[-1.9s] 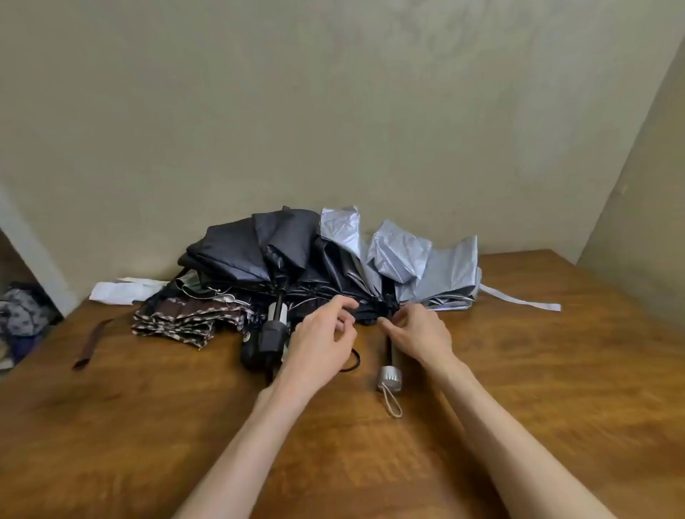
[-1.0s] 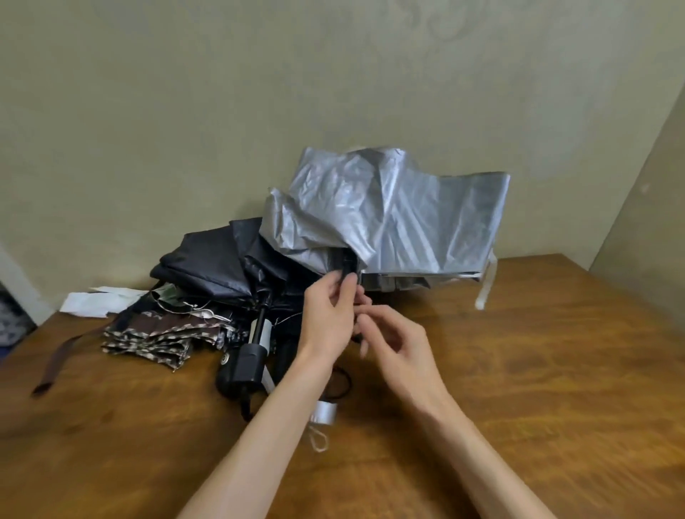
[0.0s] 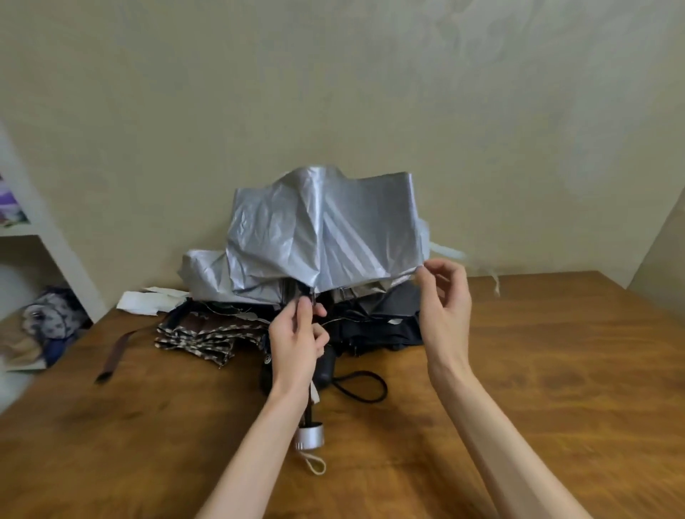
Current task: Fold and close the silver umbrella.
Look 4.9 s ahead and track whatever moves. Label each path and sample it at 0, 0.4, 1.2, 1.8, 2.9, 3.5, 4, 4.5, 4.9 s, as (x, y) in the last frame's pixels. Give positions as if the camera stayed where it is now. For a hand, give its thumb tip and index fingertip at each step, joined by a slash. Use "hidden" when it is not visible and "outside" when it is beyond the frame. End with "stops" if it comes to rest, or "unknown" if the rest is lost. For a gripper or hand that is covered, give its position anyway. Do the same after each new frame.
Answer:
silver folding umbrella: (316, 244) (302, 253) (314, 275) (296, 277) (305, 270) (305, 266) (293, 263) (297, 263) (302, 259)
left hand: (303, 300)/(320, 314) (295, 309)/(311, 323) (331, 320)/(344, 333) (332, 327)/(337, 324) (326, 315)/(339, 334) (307, 304)/(309, 333) (287, 302)/(291, 328) (300, 305)/(300, 331) (305, 298)/(305, 324)
right hand: (421, 268)/(423, 266) (385, 264)/(400, 264) (376, 262)/(370, 250) (315, 255)/(315, 249) (299, 277)/(323, 227) (404, 274)/(416, 277) (397, 290)/(391, 250) (403, 262)/(413, 239) (396, 258)/(407, 270)

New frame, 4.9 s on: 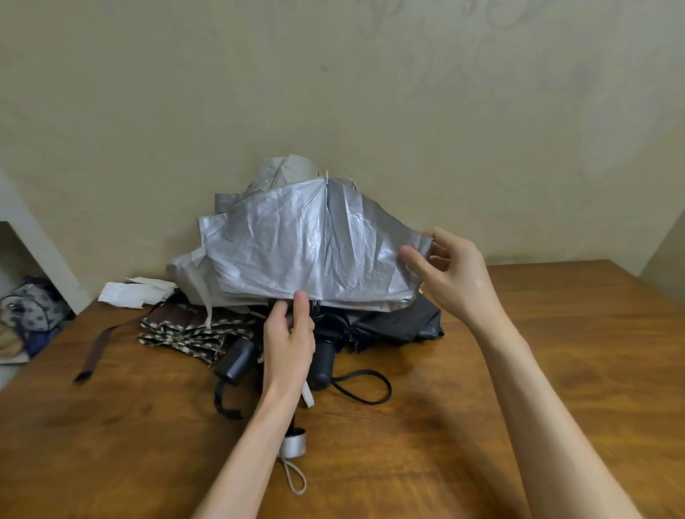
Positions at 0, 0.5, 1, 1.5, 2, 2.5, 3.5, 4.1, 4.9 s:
silver folding umbrella: (298, 248) (305, 230) (310, 235) (306, 235) (301, 231) (312, 240) (325, 227) (357, 228) (335, 232)
left hand: (301, 292)/(301, 321) (302, 272)/(302, 298) (309, 277)/(308, 306) (305, 277)/(306, 306) (301, 276)/(304, 304) (347, 297)/(341, 294) (337, 287)/(354, 293) (351, 288)/(359, 318) (330, 277)/(289, 252)
right hand: (402, 247)/(414, 260) (413, 229)/(430, 230) (418, 257)/(427, 259) (427, 256)/(440, 248) (410, 249)/(413, 247) (365, 239)/(352, 243) (329, 259)/(309, 250) (356, 245)/(360, 249) (377, 247)/(364, 241)

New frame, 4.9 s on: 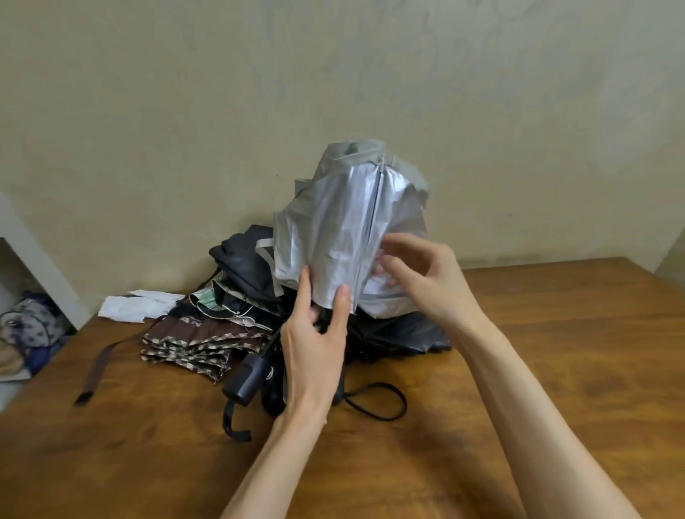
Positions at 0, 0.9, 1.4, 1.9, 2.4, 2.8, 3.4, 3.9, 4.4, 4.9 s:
silver folding umbrella: (342, 241) (321, 237) (312, 230) (311, 233) (315, 232) (347, 222) (357, 225) (337, 232) (359, 227) (333, 230)
left hand: (339, 289)/(295, 262) (315, 280)/(280, 255) (307, 275)/(272, 255) (310, 280)/(271, 257) (332, 285)/(279, 254) (390, 312)/(342, 265) (361, 303)/(318, 264) (345, 295)/(303, 257) (363, 290)/(334, 253) (331, 281)/(302, 251)
right hand: (388, 255)/(374, 249) (466, 249)/(460, 234) (444, 251)/(466, 215) (430, 251)/(430, 233) (441, 240)/(429, 232) (377, 239)/(346, 232) (352, 261)/(354, 240) (403, 235)/(405, 223) (360, 252)/(381, 234) (420, 249)/(438, 250)

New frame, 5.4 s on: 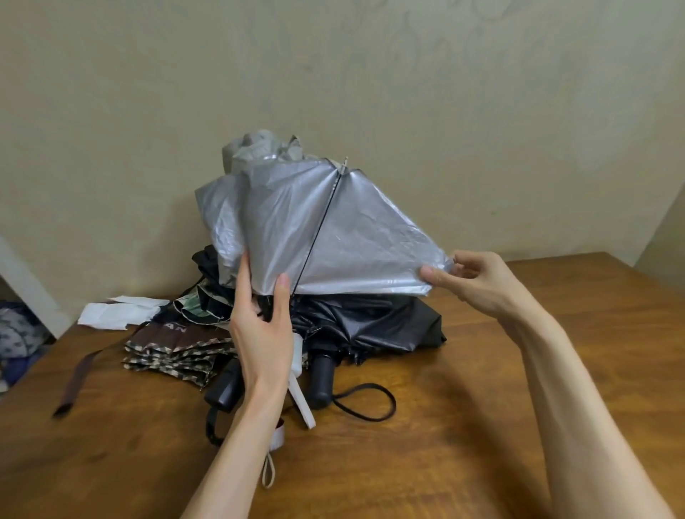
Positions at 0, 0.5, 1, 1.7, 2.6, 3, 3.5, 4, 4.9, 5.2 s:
silver folding umbrella: (287, 227) (289, 228) (287, 227) (299, 228) (338, 219) (321, 217) (368, 219) (370, 215) (306, 212) (303, 220)
left hand: (281, 276)/(244, 250) (294, 279)/(250, 251) (293, 279)/(245, 252) (360, 311)/(283, 253) (352, 302)/(313, 250) (336, 288)/(299, 247) (363, 292)/(349, 253) (376, 297)/(329, 244) (280, 267)/(291, 292) (278, 272)/(293, 294)
right hand: (423, 267)/(436, 283) (405, 254)/(404, 258) (420, 239)/(422, 237) (387, 216)/(364, 223) (357, 260)/(329, 258) (367, 244)/(381, 233) (349, 250)/(355, 252) (347, 246)/(354, 235) (388, 273)/(406, 278) (414, 239)/(416, 235)

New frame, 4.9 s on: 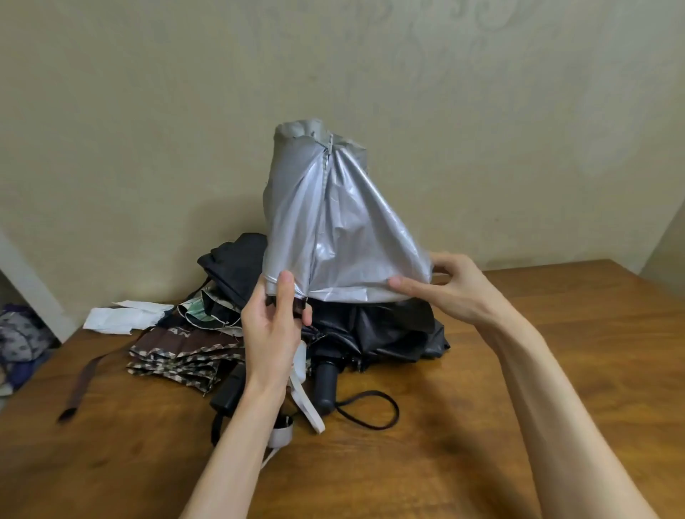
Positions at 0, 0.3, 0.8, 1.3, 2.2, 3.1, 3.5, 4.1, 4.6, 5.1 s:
silver folding umbrella: (310, 219) (307, 228) (305, 228) (302, 229) (307, 228) (307, 234) (325, 233) (321, 241) (344, 233) (316, 224)
left hand: (285, 274)/(295, 299) (282, 279)/(297, 301) (281, 279)/(295, 305) (277, 277)/(293, 305) (288, 283)/(301, 291) (291, 285)/(272, 262) (325, 290)/(295, 256) (327, 289)/(305, 266) (352, 306)/(309, 258) (303, 283)/(288, 252)
right hand: (391, 280)/(409, 285) (417, 246)/(419, 243) (412, 249)/(428, 264) (423, 263)/(434, 274) (420, 238)/(428, 210) (431, 256)/(439, 263) (397, 220)/(388, 218) (332, 231)/(315, 210) (317, 250)/(332, 223) (417, 230)/(429, 205)

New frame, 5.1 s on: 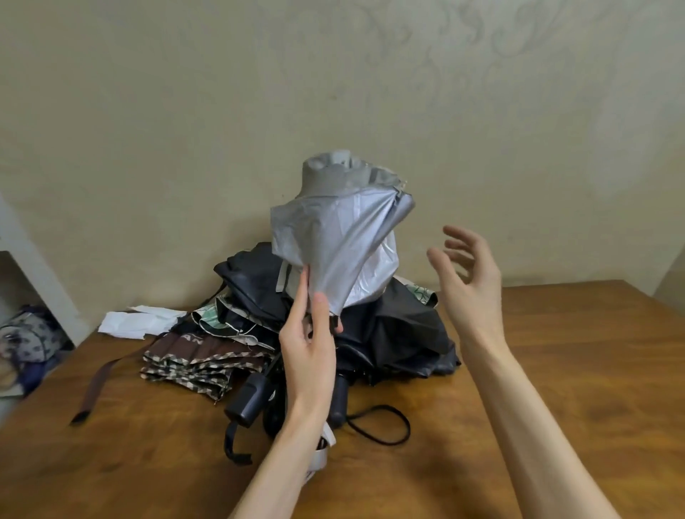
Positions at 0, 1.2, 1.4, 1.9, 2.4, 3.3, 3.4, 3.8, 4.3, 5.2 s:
silver folding umbrella: (334, 238) (316, 243) (321, 245) (321, 246) (309, 239) (313, 237) (310, 236) (302, 235) (317, 238) (318, 239)
left hand: (320, 294)/(305, 264) (290, 292)/(279, 265) (294, 292)/(283, 265) (294, 293)/(281, 267) (286, 293)/(269, 267) (285, 293)/(268, 268) (284, 293)/(267, 268) (279, 292)/(262, 267) (293, 291)/(277, 263) (294, 293)/(279, 263)
right hand: (433, 246)/(445, 222) (445, 261)/(459, 262) (431, 272)/(446, 279) (430, 272)/(433, 266) (409, 265)/(415, 265) (429, 251)/(417, 256) (423, 251)/(419, 251) (419, 269)/(420, 275) (445, 241)/(435, 252) (406, 282)/(412, 280)

